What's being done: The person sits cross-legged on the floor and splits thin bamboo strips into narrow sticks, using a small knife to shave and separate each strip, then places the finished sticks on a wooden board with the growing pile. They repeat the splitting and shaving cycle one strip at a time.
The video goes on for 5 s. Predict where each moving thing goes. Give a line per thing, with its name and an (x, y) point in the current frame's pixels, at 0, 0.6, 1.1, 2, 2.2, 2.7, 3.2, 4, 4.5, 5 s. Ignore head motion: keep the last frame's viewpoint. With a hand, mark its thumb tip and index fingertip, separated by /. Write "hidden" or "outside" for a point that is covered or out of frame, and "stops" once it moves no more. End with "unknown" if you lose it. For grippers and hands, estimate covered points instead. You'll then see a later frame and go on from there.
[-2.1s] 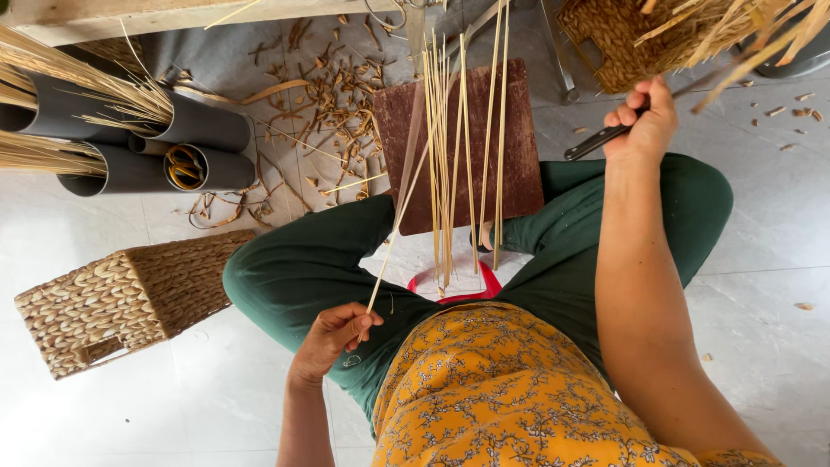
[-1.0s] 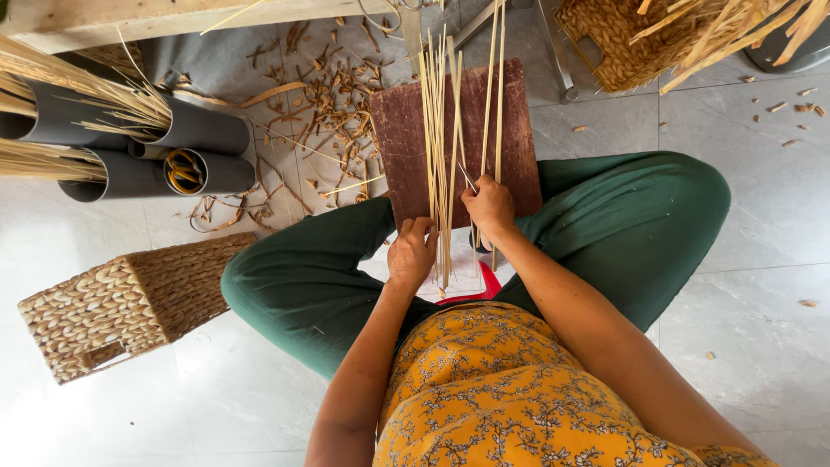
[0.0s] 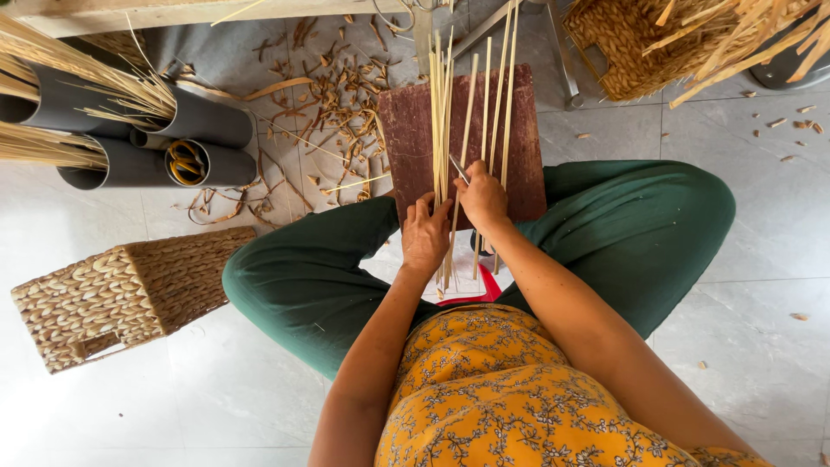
small black-handled knife: (466, 178) (472, 181) (473, 178) (461, 181) (456, 181) (448, 185) (456, 167) (473, 160) (484, 144) (494, 139)
pale bamboo strip: (462, 162) (463, 163) (466, 159) (448, 164) (443, 167) (436, 172) (447, 161) (460, 127) (473, 106) (469, 102)
left hand: (445, 222)/(449, 200) (446, 230)/(445, 204) (444, 227)/(443, 204) (425, 222)/(423, 203) (419, 225)/(416, 206) (400, 230)/(397, 210) (401, 232)/(396, 211) (458, 123)/(460, 107) (459, 34)/(450, 38) outside/(451, 9)
right hand: (456, 177)/(471, 173) (467, 183)/(479, 181) (469, 182)/(481, 177) (459, 186)/(469, 185) (454, 189)/(466, 187) (445, 189)/(456, 188) (450, 170)/(462, 167) (467, 157)/(476, 148) (478, 138)/(486, 131) (483, 127)/(486, 130)

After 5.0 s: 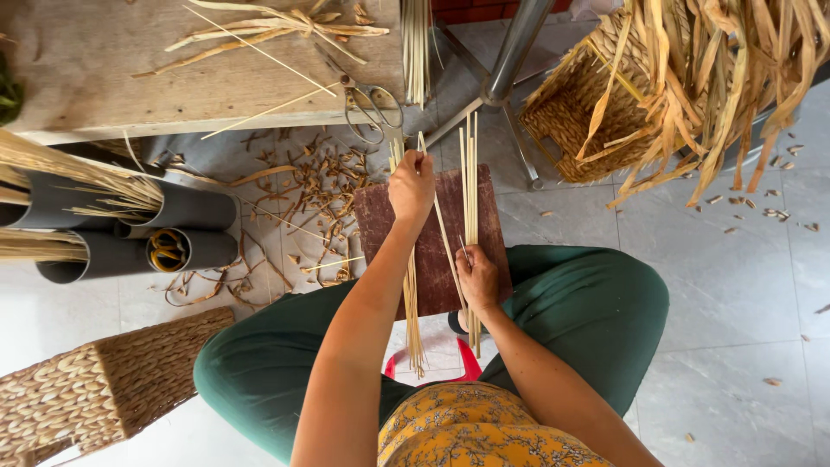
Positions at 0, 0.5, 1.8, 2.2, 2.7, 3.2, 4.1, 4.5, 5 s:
small black-handled knife: (467, 257) (461, 267) outside outside outside outside outside (417, 455) (422, 431)
pale bamboo strip: (442, 231) (425, 340) outside outside outside outside outside (361, 350) (353, 303)
left hand: (430, 154)/(424, 159) (427, 305)/(420, 265) outside/(422, 447) outside outside outside outside (329, 395)/(300, 329) (360, 341)/(353, 340)
right hand: (456, 247)/(460, 248) (459, 260)/(444, 253) outside/(444, 453) outside/(431, 463) outside outside outside/(363, 417) (385, 422)/(368, 392) (390, 398)/(377, 375)

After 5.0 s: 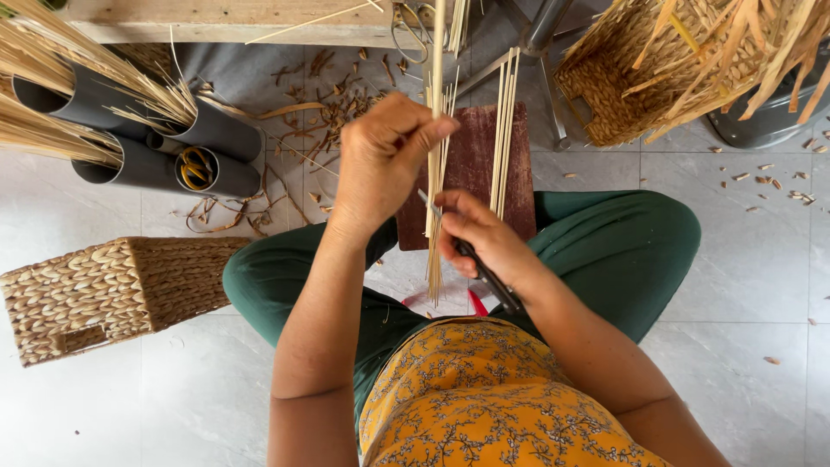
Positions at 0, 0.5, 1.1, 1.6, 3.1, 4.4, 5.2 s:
small black-handled knife: (468, 252) (497, 251) (492, 250) (477, 244) (528, 208) (460, 277) (461, 271)
pale bamboo strip: (436, 117) (405, 126) (411, 150) (433, 179) hidden hidden hidden
long flat bamboo strip: (495, 175) (495, 175) (495, 175) (495, 175) (505, 164) (377, 202) (297, 166)
narrow split bamboo stick: hidden hidden (469, 164) (454, 182) (461, 175) hidden hidden
left hand: (450, 125)/(443, 127) (404, 96)/(406, 88) (417, 145)/(419, 138) (444, 183)/(430, 164) (460, 234)/(460, 222) (389, 177)/(385, 167) (397, 222)/(401, 206)
right hand: (447, 219)/(434, 208) (487, 209)/(472, 211) (469, 227)/(468, 232) (464, 242)/(460, 241) (510, 203)/(514, 209) (450, 245)/(421, 253) (488, 274)/(427, 197)

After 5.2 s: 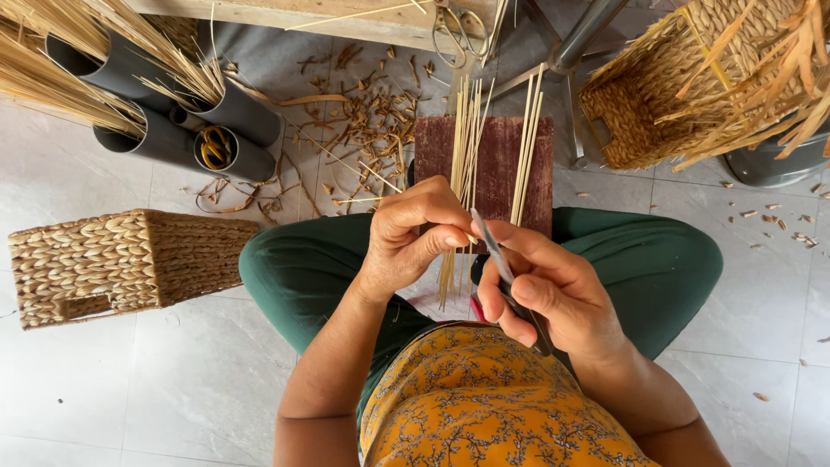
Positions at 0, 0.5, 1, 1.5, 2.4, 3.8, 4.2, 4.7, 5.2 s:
small black-handled knife: (508, 279) (502, 289) (502, 294) (501, 301) (492, 292) (484, 253) (460, 258) (529, 154) (473, 202)
long flat bamboo strip: (415, 201) (411, 205) (405, 204) (392, 211) (376, 227) (384, 230) (457, 149) (505, 181) (457, 206)
left hand: (468, 242)/(468, 230) (465, 256)/(465, 241) (466, 266)/(464, 245) (466, 273)/(464, 259) (459, 274)/(456, 260) (458, 254)/(456, 232) (456, 297)/(440, 283) (450, 328)/(419, 343) (452, 249)/(470, 253)
right hand: (528, 283)/(487, 226) (522, 289)/(479, 241) (519, 296)/(477, 251) (517, 302)/(481, 265) (507, 290)/(480, 266) (493, 254)/(476, 241) (455, 273)/(465, 235) (515, 159)/(539, 127) (466, 213)/(482, 182)

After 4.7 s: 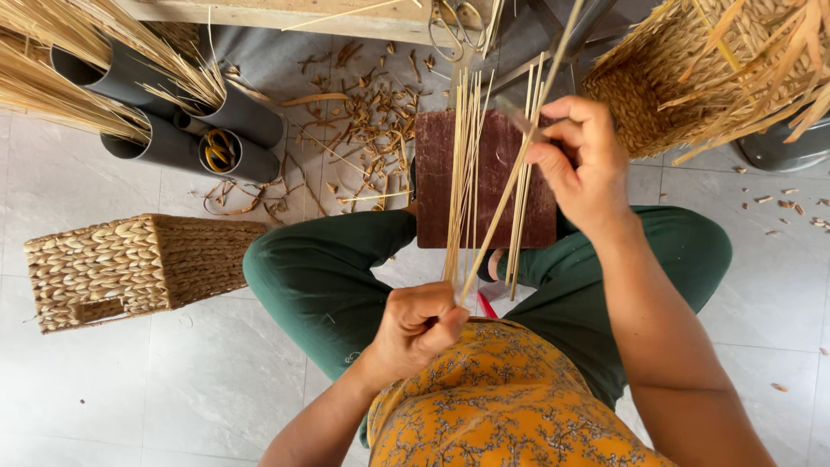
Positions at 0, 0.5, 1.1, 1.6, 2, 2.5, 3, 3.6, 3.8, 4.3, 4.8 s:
small black-handled knife: (542, 135) (487, 185) (552, 103) (497, 202) (501, 203) (513, 188) (483, 250) (458, 204) (435, 210) (437, 254) (455, 283)
long flat bamboo strip: (519, 162) (471, 190) (450, 250) (457, 185) (486, 182) (405, 161) (380, 177) (404, 206) (387, 210) (353, 209) (348, 219)
narrow split bamboo stick: hidden hidden hidden hidden (512, 135) (510, 184) (484, 144) stops
left hand: (467, 311)/(437, 328) (467, 232)/(485, 237) (423, 304)/(434, 322) (455, 247)/(462, 243) (472, 240)/(481, 238) (426, 220)/(430, 211) (402, 195)/(407, 194) (400, 222)/(386, 206) (403, 215)/(394, 200) (400, 234)/(398, 218) (415, 255)/(411, 243)
right hand: (528, 141)/(552, 107) (479, 197)/(495, 165) (549, 106)/(564, 79) (483, 199)/(475, 199) (481, 202)/(482, 211) (502, 195)/(508, 197) (467, 258)/(452, 240) (421, 211)/(418, 204) (401, 217)/(402, 210) (442, 256)/(421, 197) (465, 277)/(428, 245)

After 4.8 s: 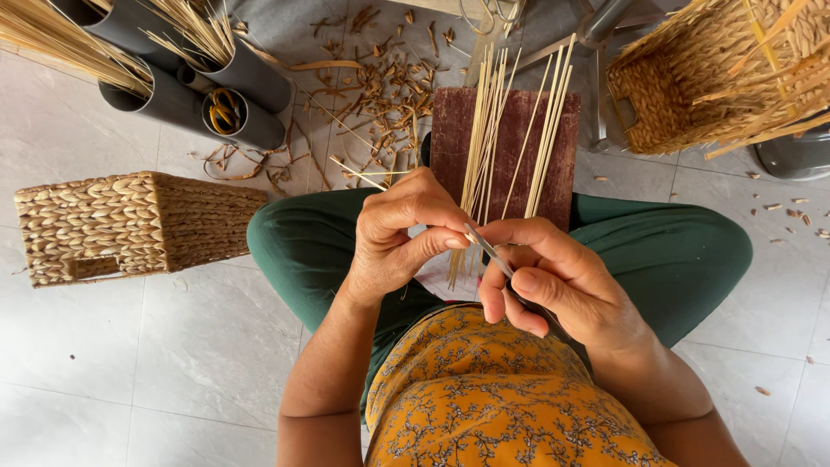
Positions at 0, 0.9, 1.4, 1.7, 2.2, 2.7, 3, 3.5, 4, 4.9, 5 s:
small black-handled knife: (511, 276) (515, 276) (518, 265) (518, 262) (511, 254) (512, 249) (515, 248) (516, 251) (494, 235) (640, 50) (682, 29)
long flat bamboo strip: (399, 198) (387, 190) (386, 183) (387, 181) (375, 181) (387, 193) (388, 197) (412, 212) (487, 127) (512, 176) (491, 183)
left hand: (470, 243)/(466, 229) (475, 247)/(470, 232) (479, 235)/(474, 224) (481, 235)/(476, 221) (474, 228)/(467, 216) (477, 229)/(471, 210) (478, 228)/(474, 212) (480, 236)/(478, 225) (475, 274)/(453, 264) (385, 347)/(350, 352) (364, 352)/(335, 366)
right hand: (524, 271)/(482, 233) (527, 273)/(492, 240) (529, 263)/(498, 230) (529, 257)/(498, 230) (519, 247)/(494, 225) (518, 236)/(497, 220) (524, 238)/(496, 217) (529, 248)/(509, 222) (482, 250)/(496, 212) (634, 56)/(666, 4) (679, 35)/outside

